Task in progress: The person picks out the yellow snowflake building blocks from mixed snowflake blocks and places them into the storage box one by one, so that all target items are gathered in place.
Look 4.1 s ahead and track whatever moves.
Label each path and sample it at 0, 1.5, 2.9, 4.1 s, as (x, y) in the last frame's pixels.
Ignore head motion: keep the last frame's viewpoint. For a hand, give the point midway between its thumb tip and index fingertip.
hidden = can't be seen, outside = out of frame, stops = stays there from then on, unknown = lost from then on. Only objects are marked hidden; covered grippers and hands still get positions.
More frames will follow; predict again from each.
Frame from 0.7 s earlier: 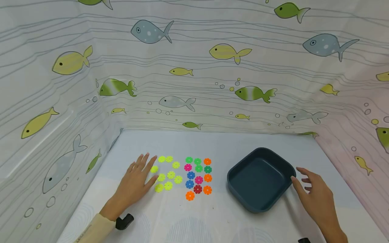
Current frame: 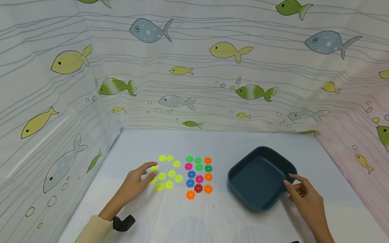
left hand: (152, 169) (152, 171) (144, 170) (149, 180)
right hand: (285, 179) (277, 185) stops

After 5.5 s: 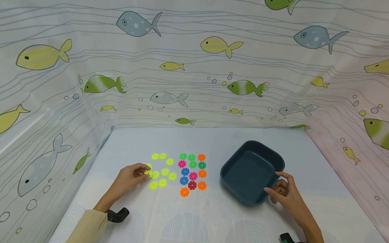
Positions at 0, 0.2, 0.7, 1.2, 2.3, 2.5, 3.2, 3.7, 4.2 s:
yellow snowflake block: (149, 173) (150, 172) (154, 171) (163, 166) (186, 161) (190, 160) (208, 158) (217, 158) (232, 160)
left hand: (145, 174) (146, 174) (150, 173) (160, 169) (182, 162) (187, 162) (204, 159) (215, 159) (229, 161)

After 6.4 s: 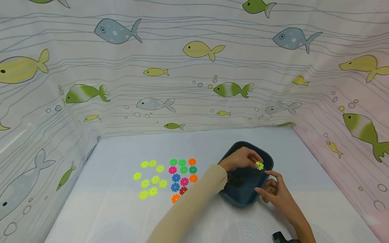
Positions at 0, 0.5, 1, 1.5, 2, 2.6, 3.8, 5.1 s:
left hand: (258, 166) (260, 168) (259, 169) (259, 168) (258, 167) (259, 163) (232, 168) (186, 168)

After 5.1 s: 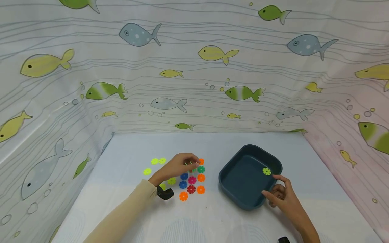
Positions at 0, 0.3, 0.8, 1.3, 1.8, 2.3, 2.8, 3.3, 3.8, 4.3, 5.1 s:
yellow snowflake block: (155, 161) (155, 161) (155, 161) (155, 161) (155, 161) (155, 161) (156, 160) (155, 159) (154, 161) (155, 158) (161, 157)
left hand: (195, 166) (184, 166) (166, 164) (156, 161) (151, 159) (151, 160) (152, 160) (151, 160) (151, 160) (152, 159) (159, 158)

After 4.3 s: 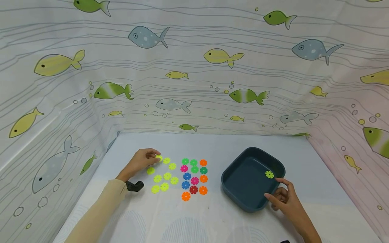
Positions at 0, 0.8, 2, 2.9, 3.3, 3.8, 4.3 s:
yellow snowflake block: (159, 157) (165, 156) (182, 157) (195, 159) (201, 160) (208, 160) (216, 161)
left hand: (156, 158) (162, 158) (179, 159) (192, 161) (197, 161) (205, 162) (214, 163)

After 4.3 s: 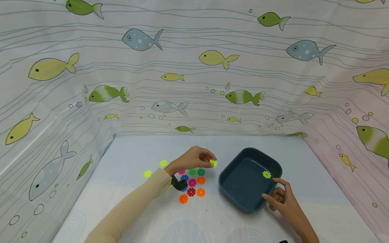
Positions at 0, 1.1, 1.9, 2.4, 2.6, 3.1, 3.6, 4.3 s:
yellow snowflake block: (213, 163) (236, 167) (250, 173) (256, 175) (257, 175) (262, 177) (264, 178) (264, 181)
left hand: (211, 165) (234, 168) (249, 174) (254, 176) (256, 177) (260, 178) (263, 180) (264, 183)

